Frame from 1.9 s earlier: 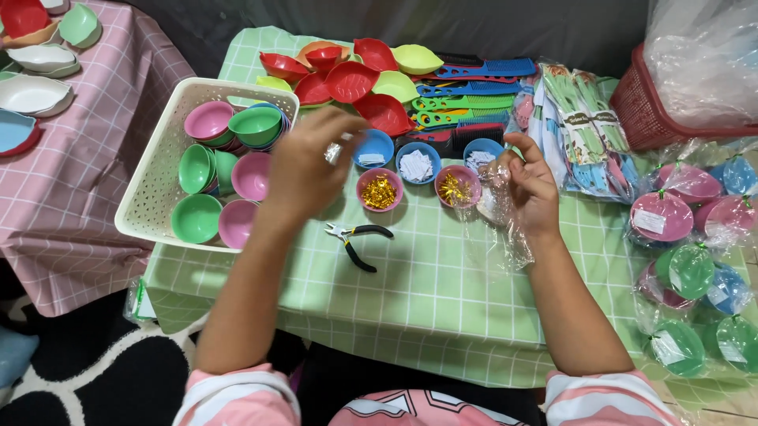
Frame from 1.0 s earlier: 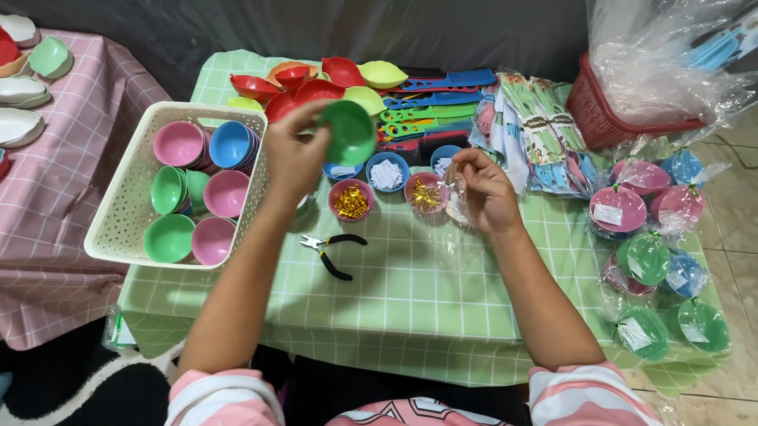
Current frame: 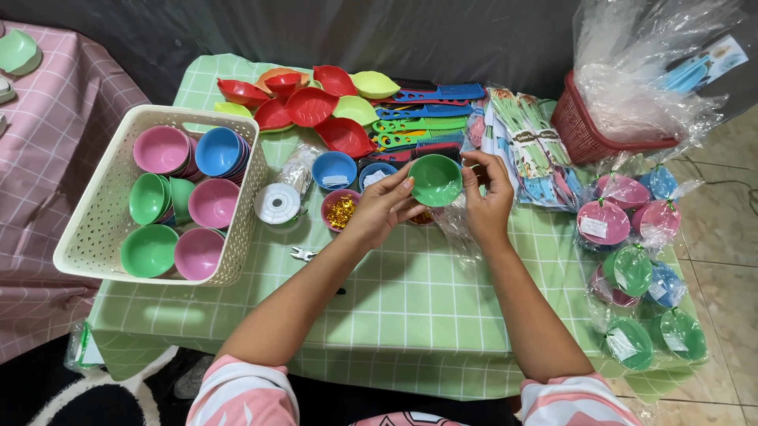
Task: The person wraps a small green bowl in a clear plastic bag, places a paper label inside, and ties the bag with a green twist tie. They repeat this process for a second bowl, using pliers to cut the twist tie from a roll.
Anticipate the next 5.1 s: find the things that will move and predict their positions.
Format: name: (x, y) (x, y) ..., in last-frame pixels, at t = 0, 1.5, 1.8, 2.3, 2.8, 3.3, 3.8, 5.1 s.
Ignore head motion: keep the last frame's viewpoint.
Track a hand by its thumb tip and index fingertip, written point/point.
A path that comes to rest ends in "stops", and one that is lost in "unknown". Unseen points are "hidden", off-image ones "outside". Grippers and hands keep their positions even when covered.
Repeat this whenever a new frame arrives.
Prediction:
small green bowl: (435, 180) (425, 163) (431, 169) (424, 175) (416, 176) (420, 181) (423, 189) (435, 188)
clear plastic bag: (458, 225) (459, 207) (457, 209) (449, 213) (439, 215) (441, 229) (434, 236) (439, 222)
left hand: (414, 180)/(415, 161) (413, 182)/(403, 144) (419, 187)/(412, 146) (418, 191)/(412, 151) (417, 190)/(408, 150) (418, 193)/(416, 155) (415, 192)/(422, 161) (419, 186)/(423, 162)
right hand: (464, 164)/(463, 152) (447, 182)/(467, 144) (438, 188)/(461, 149) (432, 189)/(443, 156) (439, 184)/(442, 158) (453, 180)/(454, 185) (449, 181)/(440, 167) (460, 171)/(454, 172)

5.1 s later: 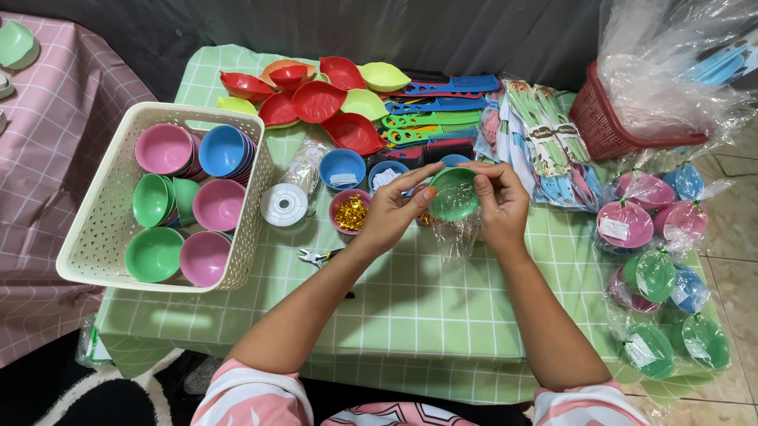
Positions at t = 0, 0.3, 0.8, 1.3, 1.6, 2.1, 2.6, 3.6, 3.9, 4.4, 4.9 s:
small green bowl: (454, 194) (456, 200) (447, 183) (451, 179) (451, 180) (453, 180) (451, 181) (439, 192) (436, 195) (429, 201) (428, 202)
clear plastic bag: (455, 227) (452, 233) (444, 220) (448, 220) (448, 220) (450, 220) (449, 221) (441, 227) (439, 228) stops
white paper label: hidden hidden hidden hidden hidden hidden hidden (402, 164) (413, 174) (422, 183) (422, 187)
left hand: (434, 189)/(438, 163) (438, 191)/(442, 170) (420, 178)/(422, 163) (329, 184)/(340, 182) (331, 190)/(341, 189) (335, 171)/(342, 174) (350, 170)/(349, 171) (393, 168)/(401, 150) (408, 172)/(413, 163) (407, 174)/(424, 172) (417, 191)/(428, 172)
right hand: (478, 174)/(472, 174) (466, 180)/(455, 170) (461, 184)/(460, 155) (460, 180)/(462, 151) (460, 180)/(462, 151) (462, 180)/(465, 152) (460, 181)/(462, 154) (450, 186)/(450, 160) (445, 190)/(444, 163) (441, 198)/(437, 172) (437, 199)/(435, 172)

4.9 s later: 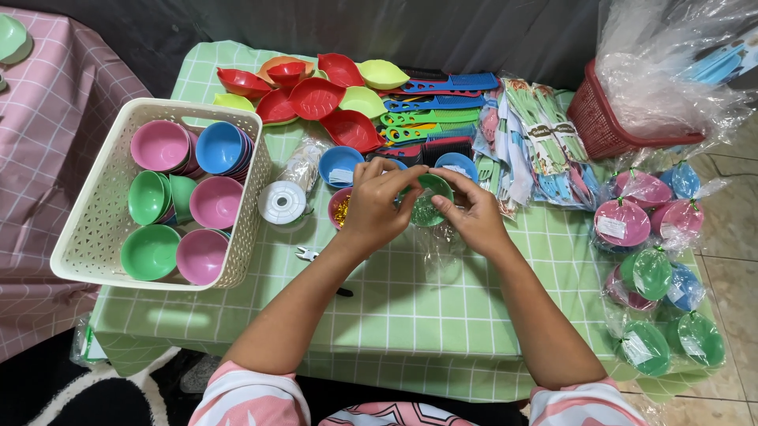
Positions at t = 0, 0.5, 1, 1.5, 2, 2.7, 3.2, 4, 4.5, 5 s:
small green bowl: (428, 200) (422, 200) (425, 194) (430, 184) (431, 190) (428, 197) (429, 201) (438, 203) (438, 205) (428, 194)
clear plastic bag: (435, 230) (428, 230) (429, 226) (425, 218) (422, 220) (421, 223) (423, 221) (433, 218) (435, 219) (428, 206)
white paper label: (422, 185) (422, 190) (421, 193) (426, 181) (423, 186) (422, 195) (425, 197) (436, 200) (436, 205) (427, 192)
left hand: (417, 189)/(428, 170) (414, 191)/(418, 172) (413, 183)/(420, 168) (416, 178)/(418, 154) (409, 172)/(418, 162) (411, 176)/(418, 166) (415, 173)/(419, 161) (423, 182)/(429, 176) (419, 181)/(426, 174) (415, 177)/(409, 172)
right hand: (436, 197)/(434, 171) (429, 202)/(428, 175) (434, 194)/(436, 165) (458, 172)/(445, 150) (455, 181)/(443, 163) (452, 185)/(442, 171) (454, 181)/(447, 181) (465, 177)/(460, 182) (461, 174)/(456, 176) (458, 186)/(470, 145)

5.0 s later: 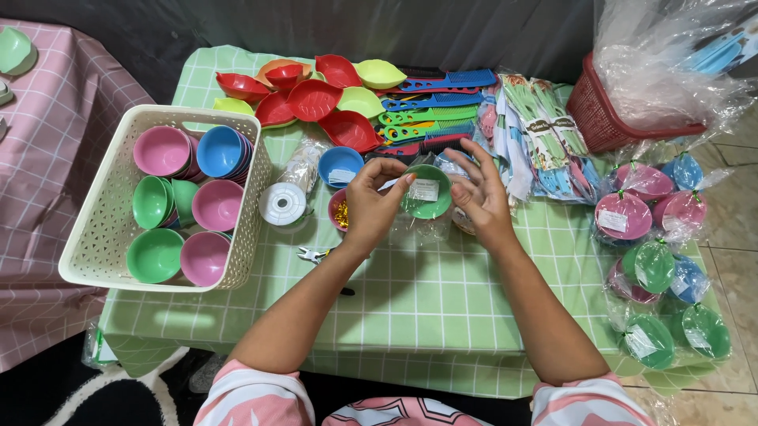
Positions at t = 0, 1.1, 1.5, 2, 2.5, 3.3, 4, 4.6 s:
small green bowl: (425, 192) (438, 181) (436, 176) (431, 190) (435, 198) (428, 181) (429, 174) (435, 166)
clear plastic bag: (425, 204) (438, 180) (436, 176) (436, 192) (438, 197) (435, 182) (436, 172) (441, 161)
white paper label: (424, 189) (435, 181) (432, 176) (432, 188) (437, 196) (432, 182) (434, 175) (441, 166)
left hand: (412, 175)/(406, 170) (418, 176)/(417, 158) (412, 177)/(408, 150) (419, 174)/(419, 153) (418, 192)/(417, 177) (404, 178)/(401, 182) (402, 182)/(402, 192) (416, 179)/(412, 192)
right hand: (454, 183)/(466, 142) (463, 172)/(471, 136) (465, 173)/(468, 142) (448, 183)/(451, 150) (453, 181)/(445, 155) (432, 198)/(437, 173) (443, 200)/(442, 208) (456, 181)/(455, 190)

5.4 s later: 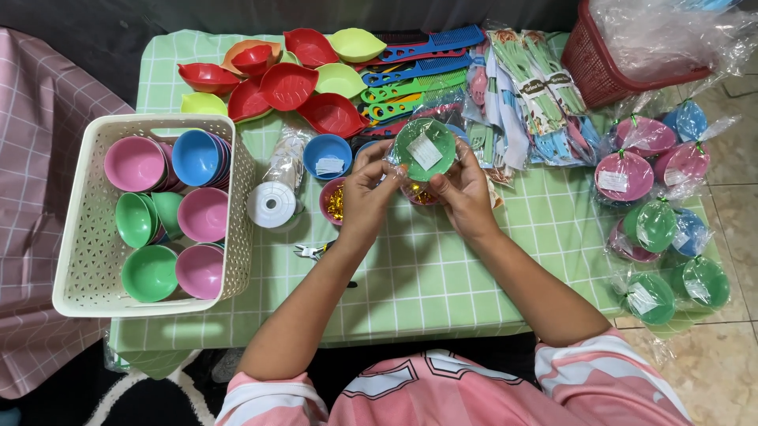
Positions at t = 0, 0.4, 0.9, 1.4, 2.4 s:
left hand: (404, 172)/(406, 180) (416, 173)/(417, 178) (414, 173)/(410, 175) (413, 172)/(398, 163) (418, 175)/(402, 130)
right hand: (432, 173)/(446, 132) (428, 174)/(444, 147) (427, 176)/(448, 141) (431, 177)/(450, 136) (463, 156)/(466, 120)

